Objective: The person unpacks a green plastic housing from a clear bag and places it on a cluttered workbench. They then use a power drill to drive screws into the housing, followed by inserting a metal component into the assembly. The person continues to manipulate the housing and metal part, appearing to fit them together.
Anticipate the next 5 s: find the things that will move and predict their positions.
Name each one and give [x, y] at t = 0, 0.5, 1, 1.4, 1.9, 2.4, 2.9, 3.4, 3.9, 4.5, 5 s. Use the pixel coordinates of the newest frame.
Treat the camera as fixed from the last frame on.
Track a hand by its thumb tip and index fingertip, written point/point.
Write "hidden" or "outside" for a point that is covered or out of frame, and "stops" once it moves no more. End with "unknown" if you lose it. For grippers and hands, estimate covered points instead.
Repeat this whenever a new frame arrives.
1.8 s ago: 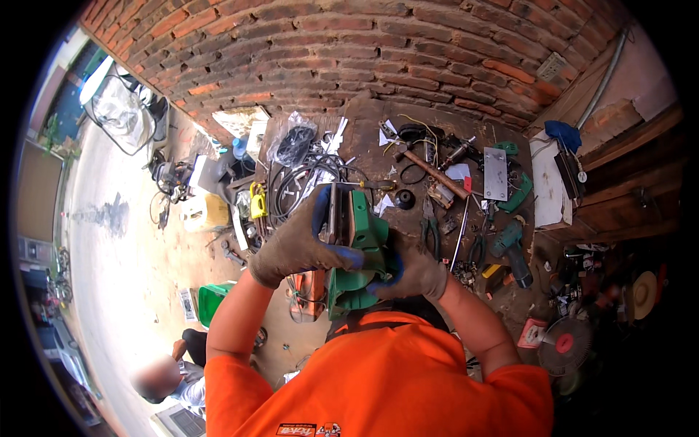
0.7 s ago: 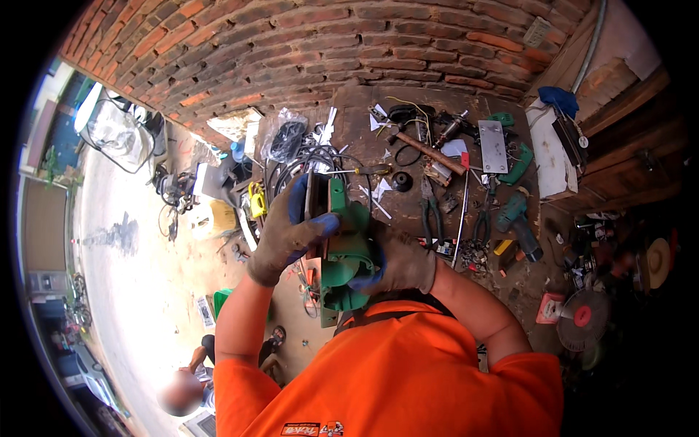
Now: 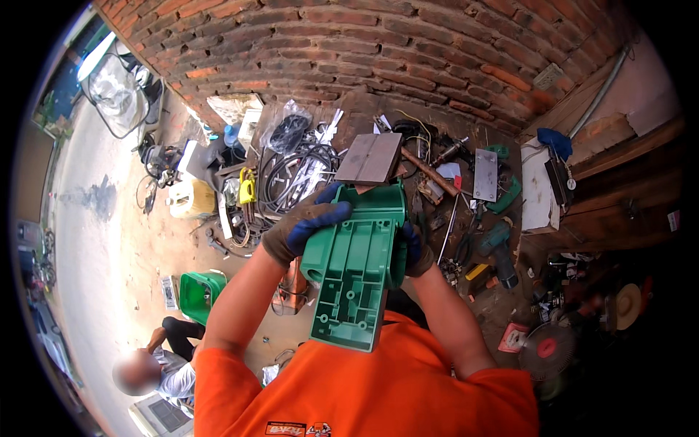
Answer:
green plastic planer housing: [355, 262] [361, 264] [360, 262] [352, 268] [352, 266] [350, 267] [352, 263] [368, 224] [369, 186] [363, 178] [367, 183]
flat metal base plate: [368, 160] [362, 170] [384, 197] [380, 189] [379, 193] [379, 200] [379, 199] [389, 182] [369, 170] [362, 172] [367, 175]
left hand: [343, 207]/[361, 189] [361, 212]/[367, 195] [374, 221]/[357, 173] [363, 218]/[363, 168] [362, 219]/[360, 167] [360, 218]/[359, 171] [360, 217]/[357, 165] [361, 204]/[346, 148] [357, 173]/[358, 153] [352, 173]/[350, 156] [361, 171]/[355, 160]
right hand: [405, 223]/[367, 201] [403, 236]/[398, 211] [387, 226]/[386, 149] [378, 221]/[380, 153] [382, 222]/[377, 151] [387, 229]/[370, 153] [389, 224]/[362, 152] [408, 181]/[437, 117] [369, 181]/[384, 152] [366, 175]/[378, 155] [375, 172]/[382, 153]

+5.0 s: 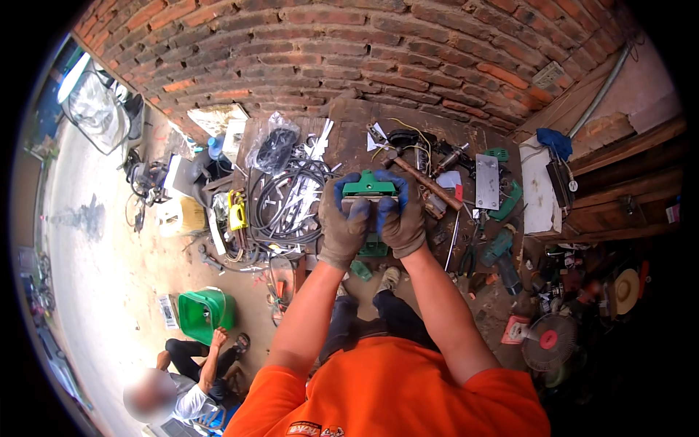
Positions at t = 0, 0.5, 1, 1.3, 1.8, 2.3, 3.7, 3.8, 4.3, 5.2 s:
green plastic planer housing: [369, 210] [343, 198] [351, 214] [344, 222] [344, 227] [343, 232] [354, 243] [352, 243] [348, 242] [341, 238]
flat metal base plate: [368, 201] [321, 206] [329, 236] [315, 239] [283, 230] [280, 227] [309, 243] [310, 242] [312, 242] [307, 239]
round black knob: hidden [398, 208] [398, 208] [398, 208] [398, 208] [398, 208] [393, 226] [386, 230] [385, 244] [373, 248]
left hand: [362, 196]/[352, 181] [320, 207]/[292, 175] [354, 242]/[321, 206] [360, 251]/[290, 201] [326, 247]/[270, 190] [320, 253]/[279, 188] [341, 276]/[310, 201] [341, 275]/[310, 200] [344, 275]/[312, 200] [354, 260]/[301, 209]
right hand: [379, 202]/[383, 174] [334, 234]/[358, 171] [336, 256]/[371, 199] [331, 262]/[368, 209] [371, 252]/[388, 190] [392, 223]/[398, 196] [406, 244]/[401, 198] [400, 250]/[396, 203] [387, 266]/[384, 219] [379, 273]/[379, 220]

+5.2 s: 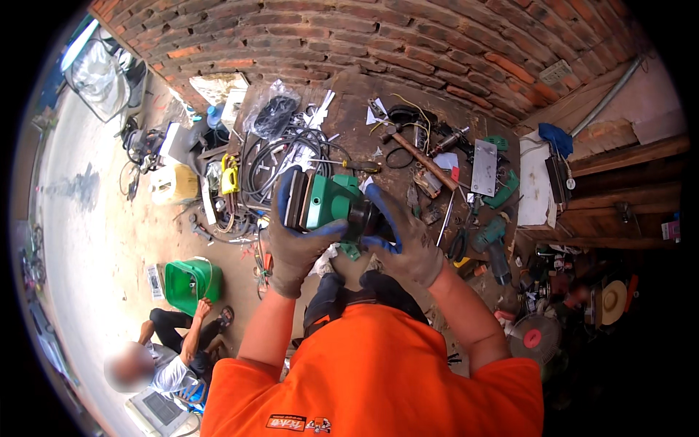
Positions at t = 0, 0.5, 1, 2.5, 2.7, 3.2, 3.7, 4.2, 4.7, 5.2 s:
green plastic planer housing: [333, 202] [344, 210] [338, 199] [346, 207] [348, 205] [349, 201] [350, 202] [349, 205] [351, 206] [351, 213]
flat metal base plate: [298, 200] [312, 210] [308, 188] [324, 188] [329, 190] [329, 187] [323, 194] [322, 198] [326, 199] [330, 208]
round black knob: [365, 217] [373, 232] [363, 229] [365, 239] [365, 244] [378, 233] [378, 225] [374, 220] [378, 229] [378, 228]
left hand: [345, 226]/[296, 170] [346, 229]/[312, 181] [344, 206]/[311, 179] [346, 209]/[325, 180] [349, 208]/[329, 180] [353, 201]/[329, 178] [351, 221]/[323, 169] [343, 239]/[335, 166] [345, 239]/[335, 163] [348, 247]/[339, 172]
right hand: [369, 243]/[374, 187] [382, 224]/[375, 218] [361, 253]/[374, 201] [375, 249]/[375, 231] [377, 239]/[370, 227] [373, 240]/[382, 218] [359, 243]/[376, 198] [373, 224]/[373, 201] [373, 235]/[375, 210] [370, 244]/[382, 206]

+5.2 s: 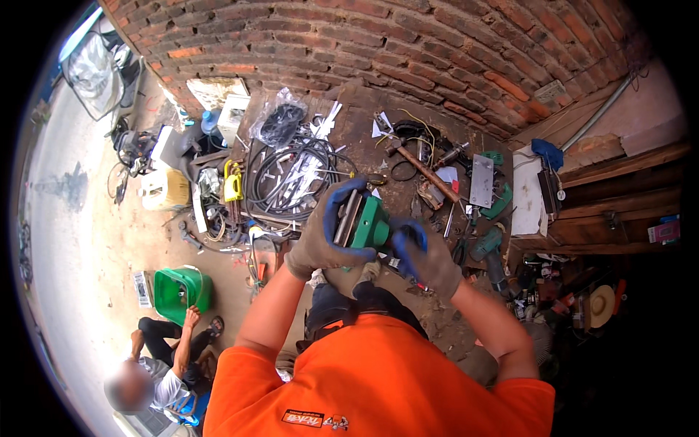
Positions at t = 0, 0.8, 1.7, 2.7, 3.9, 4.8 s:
green plastic planer housing: [370, 224] [362, 235] [358, 228] [366, 242] [370, 238] [359, 220]
flat metal base plate: [349, 219] [333, 233] [332, 226] [354, 236] [355, 235] [340, 218]
round black knob: [402, 238] [388, 253] [381, 253] [401, 260] [401, 254] [392, 240]
left hand: [368, 257]/[357, 184] [352, 268]/[344, 197] [359, 260]/[345, 191] [372, 269]/[368, 201] [375, 263]/[366, 198] [369, 239]/[344, 179]
right hand: [388, 254]/[397, 217] [381, 258]/[388, 242] [369, 268]/[385, 226] [383, 282]/[382, 270] [390, 278]/[394, 263] [388, 253]/[400, 219]

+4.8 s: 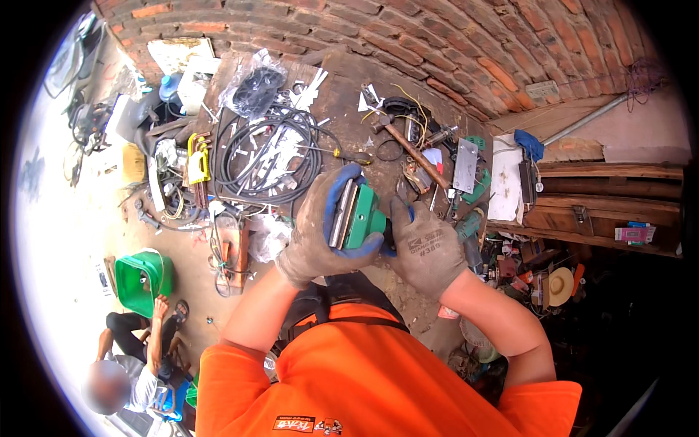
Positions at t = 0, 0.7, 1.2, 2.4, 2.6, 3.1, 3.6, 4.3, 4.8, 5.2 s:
green plastic planer housing: [366, 217] [360, 217] [363, 207] [385, 214] [394, 226] [396, 238] [404, 261] [416, 281] [424, 276] [440, 272]
flat metal base plate: [343, 214] [336, 212] [337, 200] [388, 140] [395, 147] [394, 151] [399, 183] [414, 236] [421, 236] [446, 256]
round black knob: [390, 233] [389, 237] [390, 228] [435, 171] [445, 172] [451, 182] [455, 213] [462, 244] [472, 243] [473, 264]
left hand: [374, 237]/[352, 169] [368, 239]/[350, 169] [367, 227]/[349, 158] [407, 138]/[402, 103] [399, 143]/[420, 106] [413, 156]/[418, 103] [420, 173]/[438, 141] [436, 216]/[462, 184] [454, 197]/[463, 180] [427, 311]/[465, 180]
right hand: [385, 247]/[399, 210] [376, 252]/[390, 206] [373, 244]/[391, 195] [445, 136]/[426, 149] [453, 140]/[432, 150] [460, 162]/[438, 157] [474, 192]/[448, 190] [474, 217]/[460, 202] [466, 238]/[464, 217] [455, 274]/[469, 232]

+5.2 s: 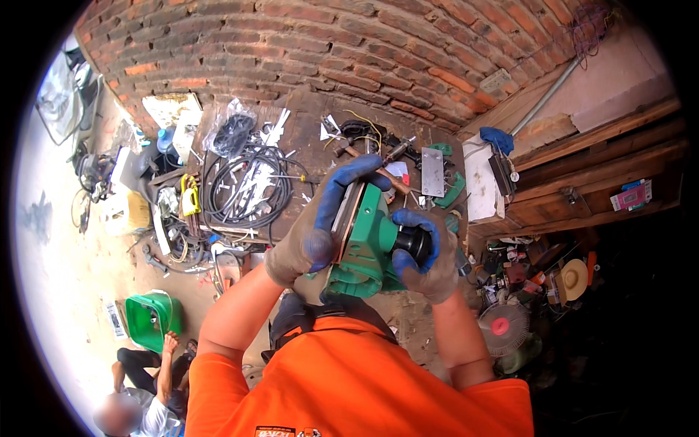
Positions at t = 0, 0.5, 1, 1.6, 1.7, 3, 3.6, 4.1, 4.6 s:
green plastic planer housing: [366, 246] [370, 257] [366, 248] [354, 267] [354, 270] [340, 281] [345, 274] [334, 274] [305, 261]
flat metal base plate: [347, 219] [357, 211] [345, 211] [355, 179] [355, 173] [334, 213] [324, 213] [314, 214] hidden
round black knob: [414, 243] [418, 234] [411, 234] [399, 225] [400, 225] [393, 218] [384, 203] [371, 198] hidden
left hand: [304, 247]/[376, 162] [362, 236]/[374, 160] [358, 246]/[350, 162] [368, 186]/[374, 158] [370, 189]/[375, 159] [355, 175]/[376, 180] [333, 169]/[357, 177] [316, 186]/[338, 178] [312, 174]/[333, 181]
right hand: [395, 253]/[405, 213] [407, 235]/[411, 212] [394, 244]/[401, 210] [408, 203]/[391, 202] [410, 202]/[391, 203] [385, 228]/[387, 197] [402, 220]/[375, 180] [382, 217]/[358, 184] [346, 202]/[320, 172]

